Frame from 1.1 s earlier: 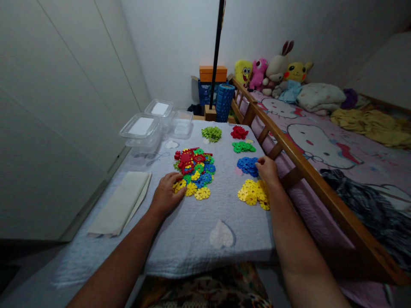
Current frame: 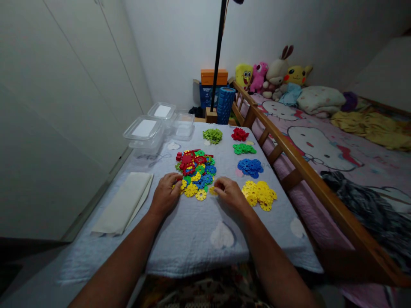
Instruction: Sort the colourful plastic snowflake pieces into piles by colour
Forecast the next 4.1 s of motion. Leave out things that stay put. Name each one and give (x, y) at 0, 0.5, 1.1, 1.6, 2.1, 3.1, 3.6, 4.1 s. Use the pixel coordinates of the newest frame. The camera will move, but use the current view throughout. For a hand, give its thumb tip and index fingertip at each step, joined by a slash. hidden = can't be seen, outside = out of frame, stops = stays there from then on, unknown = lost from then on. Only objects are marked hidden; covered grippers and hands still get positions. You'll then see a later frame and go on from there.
large yellow snowflake piece: (213, 191) (263, 187) (260, 188) hidden hidden hidden hidden hidden
yellow snowflake piece: (201, 195) (201, 195) (201, 195) (200, 195) (212, 190) (251, 190) hidden hidden
blue snowflake piece: hidden hidden hidden hidden (209, 179) (209, 179) (209, 177) (218, 179)
right hand: (214, 191)/(213, 191) (262, 194)/(262, 193) (257, 194)/(254, 192) (201, 201)/(201, 195) (215, 191)/(212, 193) (249, 187)/(246, 186) (208, 181)/(207, 175) (220, 176)/(218, 176)

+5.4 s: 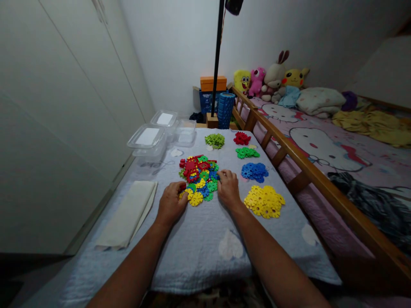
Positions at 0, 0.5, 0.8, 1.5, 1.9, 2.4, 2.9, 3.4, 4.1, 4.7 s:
blue snowflake piece: (216, 177) (217, 178) (218, 179) (225, 172) (268, 167) (266, 174) hidden hidden hidden hidden
green snowflake piece: hidden hidden hidden (214, 180) (214, 180) (214, 180) (214, 180) (215, 180) (250, 152) (259, 151)
right hand: (220, 182)/(216, 174) (218, 182)/(215, 177) (216, 182)/(215, 177) (230, 173)/(227, 173) (270, 168)/(271, 167) (269, 175)/(269, 174) (237, 169)/(234, 168) (214, 184)/(212, 179) (249, 153)/(246, 156) (265, 151)/(262, 151)

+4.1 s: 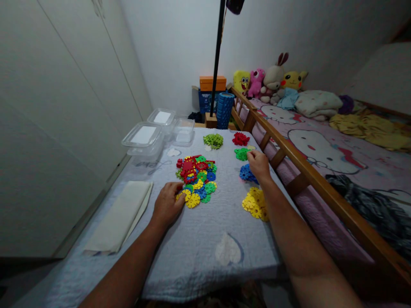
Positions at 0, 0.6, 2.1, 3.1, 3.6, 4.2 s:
green snowflake piece: (249, 153) (258, 152) hidden hidden hidden hidden
green snowflake piece: (211, 187) (211, 187) (211, 185) (220, 170) (247, 151) hidden
right hand: (248, 153)/(245, 157) (263, 152)/(261, 152) (211, 190)/(211, 186) (224, 170)/(225, 169) (247, 151)/(247, 150) (245, 154)/(246, 152)

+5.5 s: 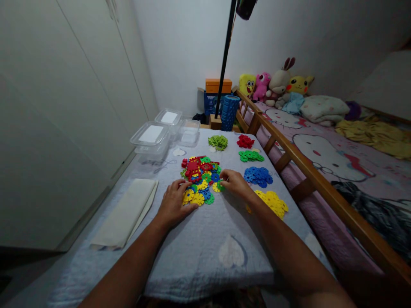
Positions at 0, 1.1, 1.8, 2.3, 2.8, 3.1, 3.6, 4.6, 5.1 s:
yellow snowflake piece: (216, 187) (216, 187) (216, 187) (219, 189) (264, 194) (263, 199) hidden hidden hidden

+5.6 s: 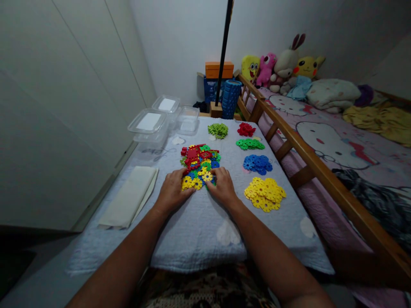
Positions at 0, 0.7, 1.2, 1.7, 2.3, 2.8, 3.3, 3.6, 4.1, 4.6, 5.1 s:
yellow snowflake piece: (207, 175) (209, 178) (272, 183) (280, 194) hidden hidden hidden hidden hidden hidden hidden
large blue snowflake piece: hidden hidden (209, 179) (209, 179) (209, 179) (208, 179) (231, 167) (226, 172) (215, 180) (259, 159) (267, 161)
right hand: (208, 180)/(208, 174) (210, 182)/(210, 176) (269, 185)/(270, 180) (278, 195)/(279, 190) (232, 183)/(229, 176) (207, 184)/(206, 176) (228, 170)/(225, 171) (223, 175)/(224, 174) (214, 186)/(215, 185) (259, 158)/(259, 159) (270, 162)/(269, 164)

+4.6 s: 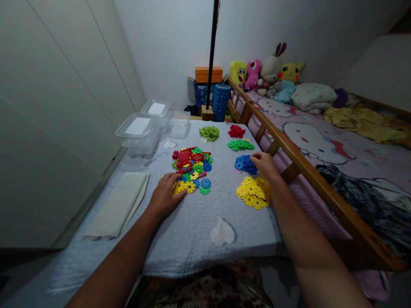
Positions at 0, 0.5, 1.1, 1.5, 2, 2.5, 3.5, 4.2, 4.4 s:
large blue snowflake piece: (249, 159) (257, 161) hidden hidden hidden hidden hidden hidden hidden
small blue snowflake piece: (205, 183) (205, 183) (205, 183) (205, 183) (205, 182) (230, 161) hidden hidden hidden
green snowflake piece: (205, 189) (205, 189) (205, 189) (205, 189) (205, 189) (205, 189) (205, 189) (218, 173) (233, 150)
right hand: (249, 158)/(250, 159) (260, 161)/(259, 163) (268, 182)/(263, 180) (266, 180)/(261, 177) (206, 185)/(206, 180) (233, 162)/(230, 162) (212, 178)/(210, 178) (220, 173)/(220, 172) (234, 152)/(235, 150)

